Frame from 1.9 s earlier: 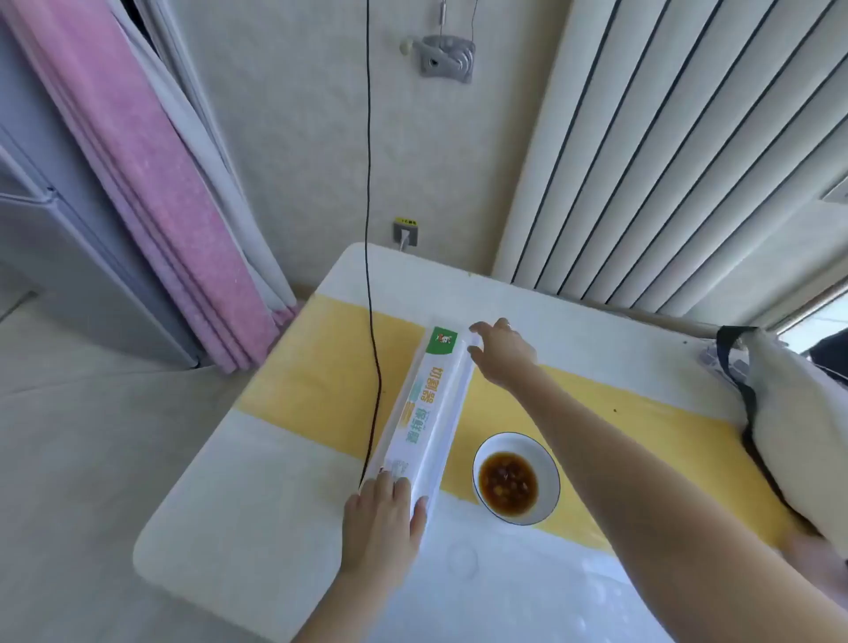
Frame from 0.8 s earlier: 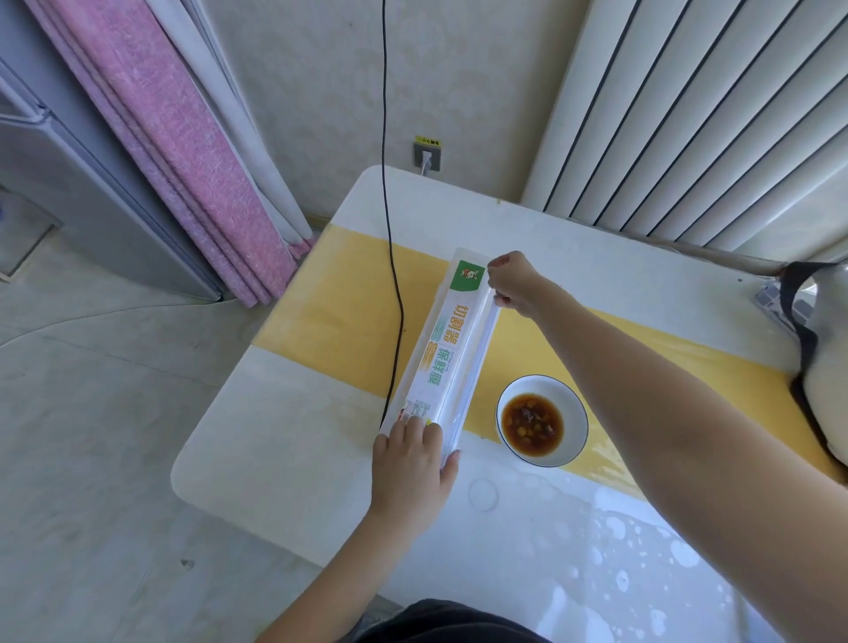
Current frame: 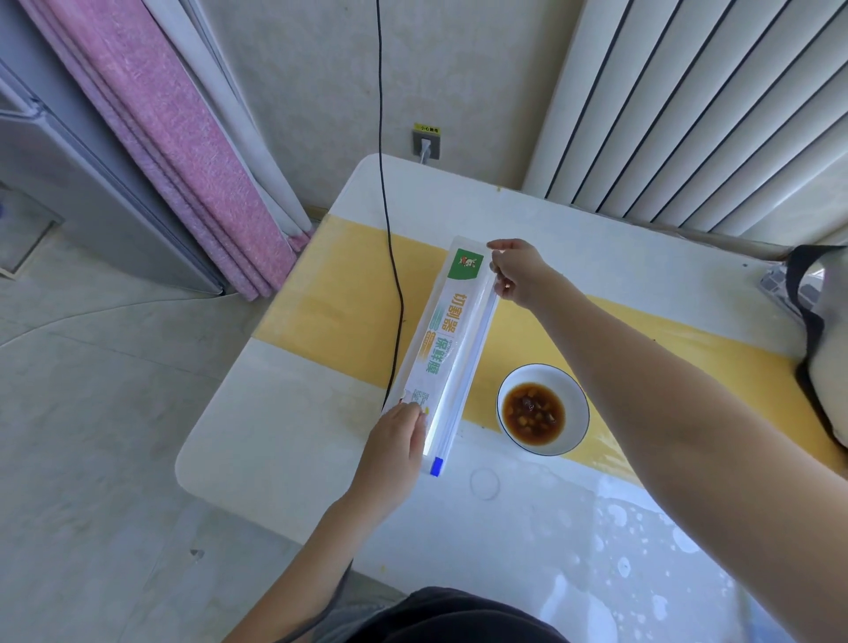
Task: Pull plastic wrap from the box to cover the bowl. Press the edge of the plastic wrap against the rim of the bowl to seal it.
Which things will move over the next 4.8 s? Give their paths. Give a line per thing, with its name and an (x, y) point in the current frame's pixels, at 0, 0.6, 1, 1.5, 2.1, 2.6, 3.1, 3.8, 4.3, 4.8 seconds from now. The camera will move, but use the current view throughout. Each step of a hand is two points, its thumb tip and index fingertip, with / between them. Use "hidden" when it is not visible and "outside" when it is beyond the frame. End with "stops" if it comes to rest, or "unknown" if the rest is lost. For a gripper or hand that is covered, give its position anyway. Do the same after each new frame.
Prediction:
plastic wrap dispenser box: (444, 350) (422, 326) (422, 333) (432, 334) stops
sheet of clear plastic wrap: hidden (415, 280) (414, 260) (522, 298) (559, 383) (536, 388) (512, 384) (509, 384) (512, 379) (515, 378)
left hand: (422, 409)/(416, 438) (347, 312)/(339, 344) (312, 263)/(294, 312) (497, 369)/(457, 388) (627, 510)/(589, 509) (598, 526)/(572, 530) (546, 484)/(532, 497) (547, 504)/(547, 490) (563, 453)/(563, 363) (572, 457)/(569, 371)
right hand: (502, 268)/(488, 252) (499, 187)/(493, 158) (517, 112)/(516, 72) (634, 161)/(616, 127) (700, 341)/(655, 307) (638, 366)/(608, 355) (594, 391)/(566, 352) (606, 376)/(601, 361) (634, 402)/(598, 413) (610, 413)/(591, 432)

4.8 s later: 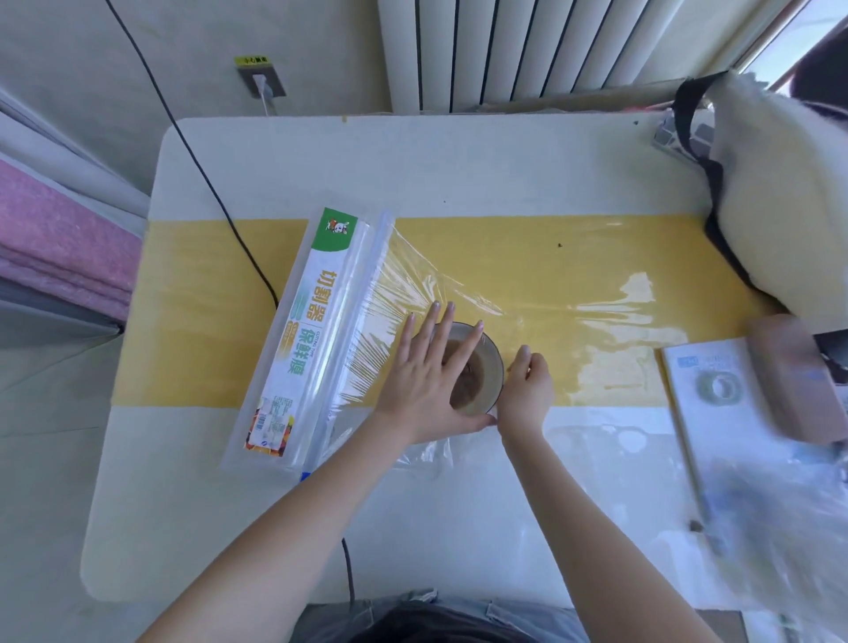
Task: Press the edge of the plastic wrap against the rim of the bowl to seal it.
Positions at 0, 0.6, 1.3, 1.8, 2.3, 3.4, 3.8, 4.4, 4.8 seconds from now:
white bowl of brown sauce: (458, 369) (459, 370) (456, 372) (431, 356) (432, 356) (420, 366) (426, 357) (425, 343) (415, 347)
sheet of clear plastic wrap: (419, 347) (421, 348) (433, 358) (423, 344) (425, 346) (416, 359) (422, 351) (422, 339) (416, 343)
left hand: (497, 414)/(472, 320) (489, 425)/(477, 322) (477, 423)/(479, 328) (443, 415)/(463, 309) (448, 417)/(469, 304) (444, 427)/(453, 311) (452, 420)/(455, 302) (457, 406)/(449, 286) (458, 403)/(438, 282)
right hand: (529, 348)/(515, 374) (503, 345)/(504, 377) (536, 368)/(536, 363) (490, 307)/(471, 338) (474, 290)/(448, 340) unknown

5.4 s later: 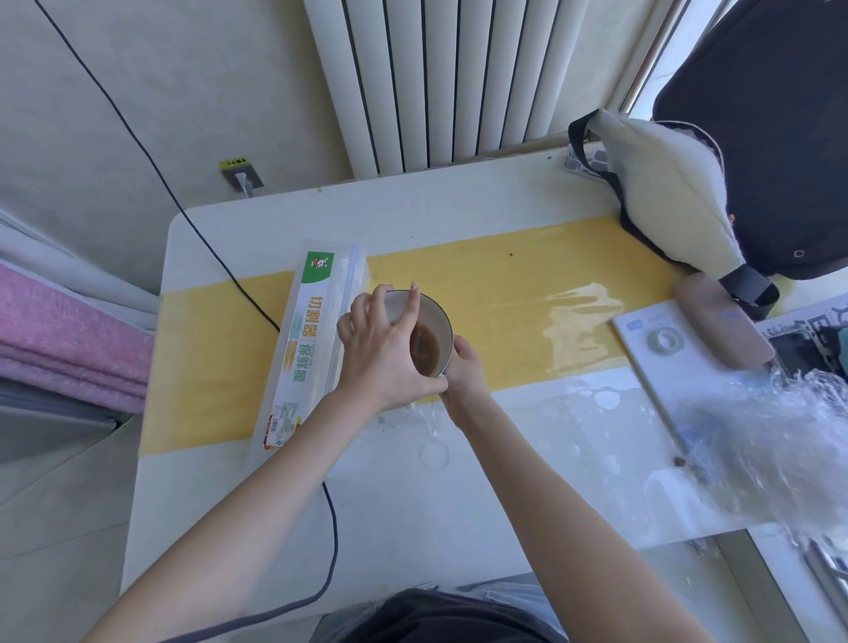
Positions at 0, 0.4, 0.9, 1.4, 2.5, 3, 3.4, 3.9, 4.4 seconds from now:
white bowl of brown sauce: (405, 339) (410, 342) (400, 335) (401, 342) (410, 343) (410, 353) (406, 349) (405, 360) (404, 362)
sheet of clear plastic wrap: (405, 337) (408, 339) (401, 338) (401, 341) (402, 340) (400, 349) (396, 347) (393, 357) (393, 359)
left hand: (445, 375)/(413, 284) (445, 380)/(420, 288) (441, 367)/(401, 283) (456, 363)/(403, 288) (448, 376)/(412, 288) (455, 369)/(408, 304) (451, 363)/(402, 300) (440, 378)/(405, 326) (438, 380)/(402, 332)
right hand: (428, 344)/(432, 350) (423, 357)/(421, 335) (449, 376)/(419, 398) (447, 359)/(432, 357) unknown

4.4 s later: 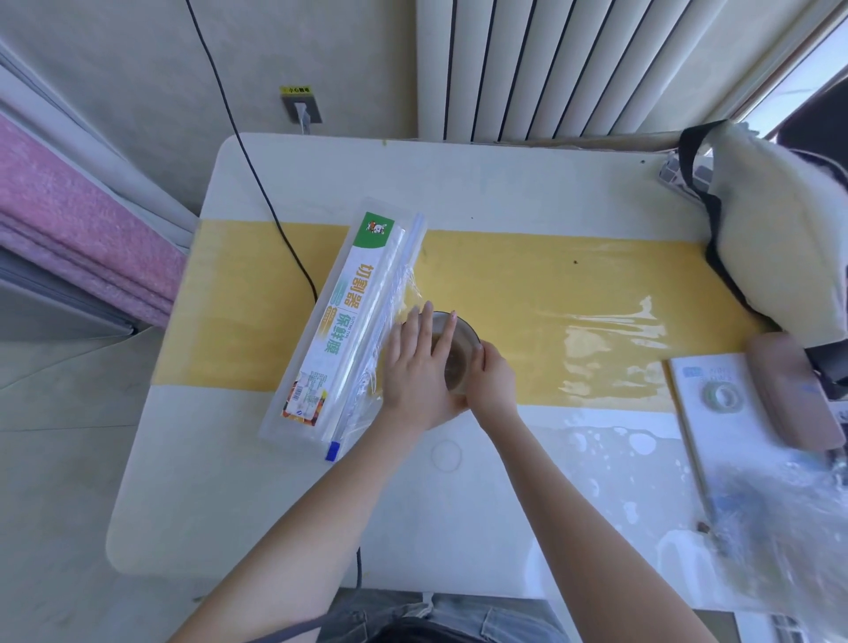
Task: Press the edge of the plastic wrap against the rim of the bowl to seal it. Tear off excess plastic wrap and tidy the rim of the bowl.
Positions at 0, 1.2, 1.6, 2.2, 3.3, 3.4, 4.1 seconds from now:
white bowl of brown sauce: (440, 354) (437, 358) (436, 358) (435, 361) (529, 418) (540, 424) (556, 442)
sheet of clear plastic wrap: (428, 349) (412, 354) (416, 354) (417, 354) (501, 418) (511, 425) (534, 449)
left hand: (473, 384)/(444, 321) (338, 436)/(310, 428) (377, 321)/(334, 335) (413, 220)/(370, 244) (477, 344)/(482, 358) (478, 361)/(488, 370) (509, 376)/(495, 390)
right hand: (482, 345)/(464, 358) (481, 351)/(463, 363) (482, 351)/(461, 357) (479, 351)/(457, 361) (582, 402)/(557, 407) (594, 402)/(569, 405) (618, 414)/(585, 414)

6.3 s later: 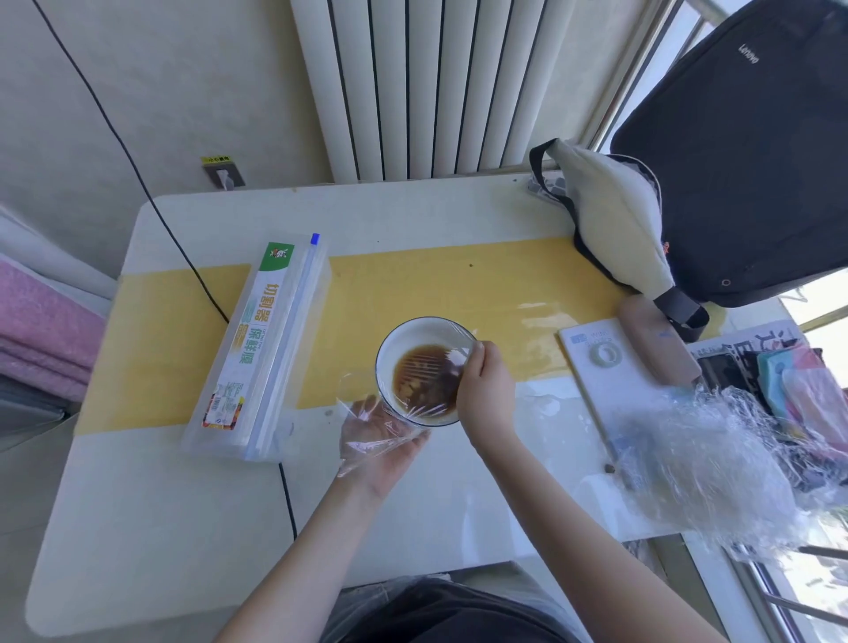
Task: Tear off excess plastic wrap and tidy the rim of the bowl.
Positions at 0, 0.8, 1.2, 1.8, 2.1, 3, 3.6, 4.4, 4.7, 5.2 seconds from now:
white bowl of brown sauce: (428, 371) (414, 352) (400, 354) (399, 364) (390, 362) (372, 365) (370, 371) (380, 363) (359, 357) (365, 386)
sheet of clear plastic wrap: (412, 388) (396, 352) (387, 350) (384, 358) (374, 356) (357, 361) (357, 365) (381, 350) (370, 344) (376, 374)
left hand: (393, 389)/(403, 383) (396, 353)/(420, 352) (380, 349)/(397, 351) (368, 353)/(389, 351) (357, 350)/(386, 350) (333, 353)/(364, 356) (330, 352)/(366, 354) (291, 343)/(363, 375) (317, 337)/(359, 345) (316, 349)/(348, 357)
right hand: (482, 342)/(469, 367) (484, 354)/(463, 358) (472, 323)/(451, 340) (419, 361)/(424, 363) (390, 365)/(376, 354) (389, 377)/(390, 378) (402, 373)/(397, 372) (427, 322)/(403, 330) (423, 327)/(400, 338) (422, 290)/(411, 317)

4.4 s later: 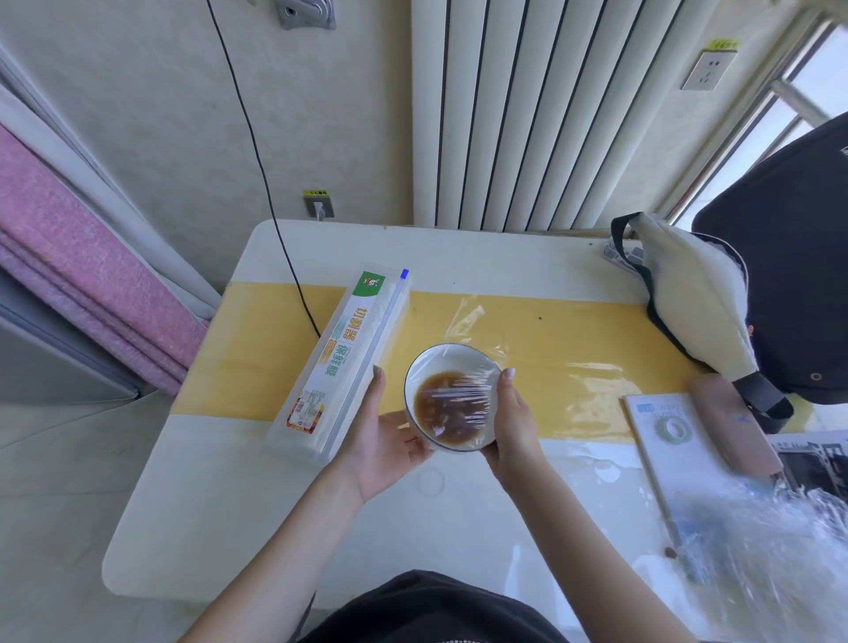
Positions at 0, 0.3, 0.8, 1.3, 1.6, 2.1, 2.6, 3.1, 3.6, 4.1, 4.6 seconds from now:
white bowl of brown sauce: (456, 396) (443, 387) (442, 415) (457, 417) (451, 413) (452, 409) (447, 403) (447, 396) (432, 391) (415, 387) (422, 389)
sheet of clear plastic wrap: (458, 384) (452, 377) (453, 406) (459, 415) (455, 413) (454, 409) (450, 402) (449, 396) (432, 391) (415, 387) (422, 389)
left hand: (388, 364)/(434, 405) (409, 362)/(443, 376) (406, 373)/(429, 386) (426, 378)/(448, 391) (419, 373)/(442, 384) (417, 373)/(445, 384) (413, 370)/(435, 372) (411, 364)/(436, 372) (388, 365)/(418, 369) (372, 364)/(399, 366) (377, 363)/(402, 365)
right hand: (507, 365)/(480, 369) (503, 369)/(476, 376) (506, 335)/(491, 358) (485, 369)/(480, 383) (466, 410)/(458, 406) (449, 404)/(425, 394) (444, 390)/(424, 384) (438, 391)/(423, 383) (445, 388)/(430, 385) (478, 347)/(459, 383) (473, 360)/(456, 376)

